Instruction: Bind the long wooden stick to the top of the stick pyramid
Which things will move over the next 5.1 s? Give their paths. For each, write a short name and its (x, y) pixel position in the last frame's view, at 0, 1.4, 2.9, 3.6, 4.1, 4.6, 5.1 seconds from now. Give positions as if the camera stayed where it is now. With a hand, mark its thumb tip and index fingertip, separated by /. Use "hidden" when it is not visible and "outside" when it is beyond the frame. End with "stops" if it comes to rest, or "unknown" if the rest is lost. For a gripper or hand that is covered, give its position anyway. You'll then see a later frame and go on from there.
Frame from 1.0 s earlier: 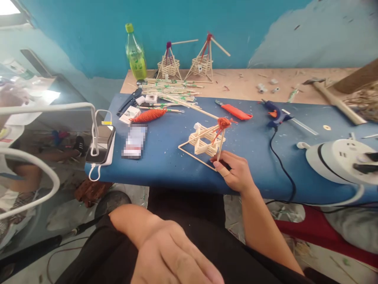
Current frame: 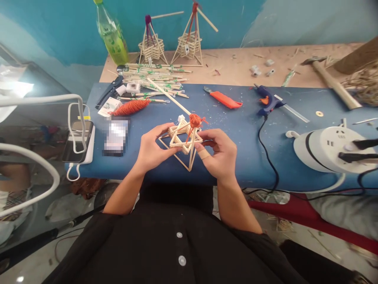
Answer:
left hand: (184, 148)/(175, 125) (183, 144)/(175, 125) (177, 156)/(168, 116) (183, 149)/(179, 119) (183, 150)/(178, 119) (185, 150)/(182, 120) (185, 149)/(182, 122)
right hand: (195, 142)/(197, 136) (187, 140)/(197, 132) (194, 137)/(189, 129) (184, 138)/(186, 137) (190, 135)/(190, 135) (195, 127)/(190, 121) (190, 128)/(185, 125)

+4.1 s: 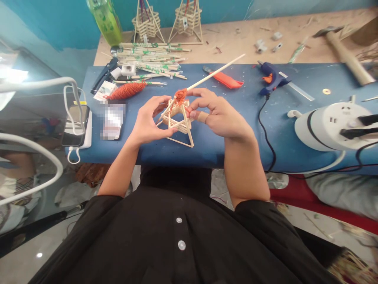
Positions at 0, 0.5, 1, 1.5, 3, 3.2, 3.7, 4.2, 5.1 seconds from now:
left hand: (179, 131)/(174, 99) (180, 130)/(177, 100) (180, 129)/(177, 103) (179, 130)/(175, 101) (166, 137)/(154, 109) (157, 130)/(155, 124) (153, 118)/(155, 111) (174, 124)/(172, 102) (168, 122)/(171, 98)
right hand: (186, 116)/(186, 115) (191, 107)/(185, 101) (186, 108)/(180, 106) (188, 112)/(185, 108) unknown

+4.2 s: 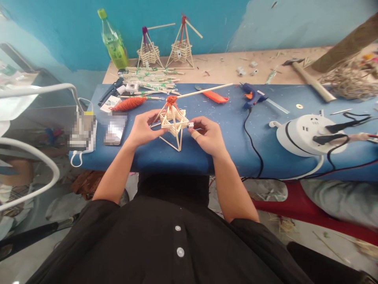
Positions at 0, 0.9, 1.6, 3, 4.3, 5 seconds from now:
left hand: (170, 131)/(168, 113) (165, 130)/(168, 110) (163, 131)/(159, 104) (165, 130)/(163, 109) (166, 131)/(163, 111) (165, 131)/(164, 116)
right hand: (188, 130)/(188, 126) (184, 133)/(184, 127) (184, 133)/(186, 125) (165, 130)/(177, 103) (177, 126)/(179, 107) (184, 125)/(185, 112)

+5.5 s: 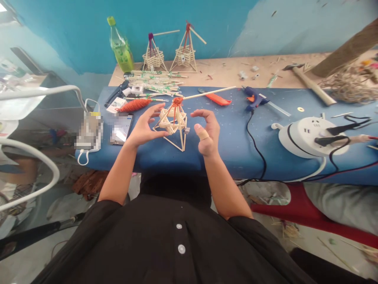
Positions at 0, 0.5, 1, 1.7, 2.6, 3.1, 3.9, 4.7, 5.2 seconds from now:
wooden stick pyramid with orange yarn and long handle stick: (174, 120) (175, 120) (176, 119) (173, 119) (179, 128) stops
left hand: (170, 137)/(164, 106) (169, 134)/(162, 108) (173, 131)/(167, 115) (168, 129)/(165, 115) (178, 141)/(170, 124) (178, 129)/(175, 106) (186, 134)/(190, 104) (185, 134)/(186, 104) (186, 134)/(187, 105)
right hand: (194, 126)/(194, 116) (191, 130)/(191, 122) (184, 129)/(183, 127) (175, 119)/(175, 122) (188, 123)/(185, 126) (192, 123)/(191, 125) (189, 104)/(197, 106) (193, 112)/(203, 114) (187, 117)/(185, 116)

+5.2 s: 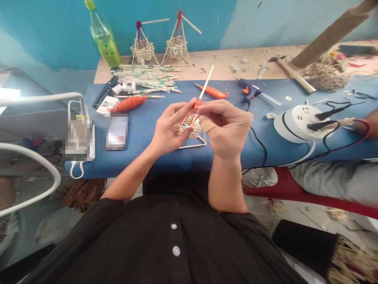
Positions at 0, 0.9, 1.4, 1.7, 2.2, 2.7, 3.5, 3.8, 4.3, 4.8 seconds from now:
left hand: (195, 132)/(196, 100) (193, 131)/(189, 95) (191, 129)/(189, 95) (189, 129)/(190, 96) (193, 131)/(192, 101) (193, 131)/(192, 104) (191, 129)/(189, 104) (190, 138)/(184, 108) (188, 137)/(181, 110) (190, 139)/(183, 111)
right hand: (198, 114)/(198, 112) (190, 106)/(189, 108) (191, 104)/(194, 106) (199, 101)/(199, 101) (199, 104)/(201, 104) (195, 111)/(201, 112) (198, 118)/(201, 116) (204, 125)/(202, 127) (194, 126)/(192, 130) (195, 125)/(199, 123)

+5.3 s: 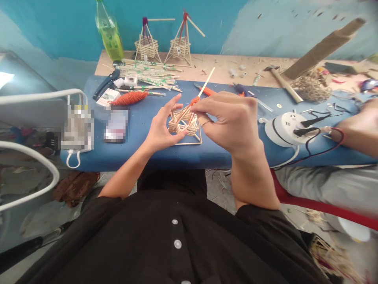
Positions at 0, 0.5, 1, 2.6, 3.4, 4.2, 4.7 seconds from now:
left hand: (189, 135)/(180, 96) (189, 134)/(180, 94) (189, 132)/(179, 90) (190, 135)/(182, 95) (176, 113)/(174, 105) (195, 105)/(198, 94) (184, 100)/(197, 97)
right hand: (194, 115)/(188, 119) (199, 114)/(194, 119) (185, 94)/(204, 96) (191, 109)/(190, 110) (189, 111)/(189, 105) (189, 94)/(193, 101) (196, 123)/(202, 114)

